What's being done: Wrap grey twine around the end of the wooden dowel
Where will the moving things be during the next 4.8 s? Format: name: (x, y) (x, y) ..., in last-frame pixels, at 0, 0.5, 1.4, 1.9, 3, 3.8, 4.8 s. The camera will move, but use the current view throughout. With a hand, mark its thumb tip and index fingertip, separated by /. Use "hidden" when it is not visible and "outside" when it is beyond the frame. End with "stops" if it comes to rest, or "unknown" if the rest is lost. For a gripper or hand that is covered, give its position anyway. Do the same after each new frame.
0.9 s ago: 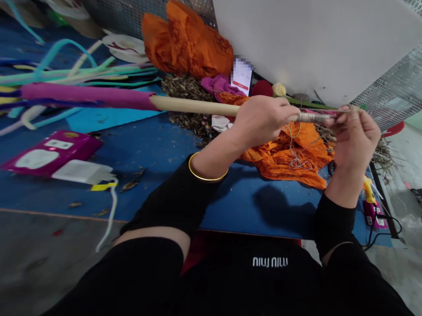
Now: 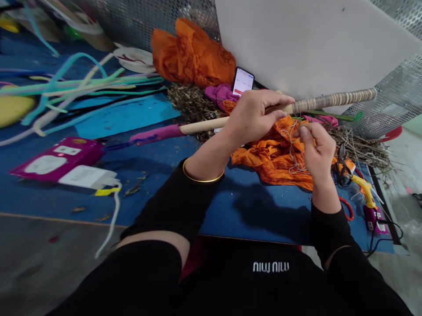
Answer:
wooden dowel with pink wrapping: (234, 120) (235, 127) (226, 132) (221, 126) (230, 122) (239, 132) (215, 132)
grey twine: (295, 147) (294, 155) (299, 158) (302, 160) hidden (291, 150) (299, 160)
left hand: (283, 113)/(295, 103) (295, 125)/(300, 120) (294, 133)/(297, 131) (293, 135)/(299, 130) (288, 120)/(296, 117) (296, 121)/(299, 121) (294, 135)/(294, 135)
right hand: (299, 128)/(292, 139) (330, 124)/(315, 141) (327, 125)/(315, 137) (317, 121)/(311, 136) unknown

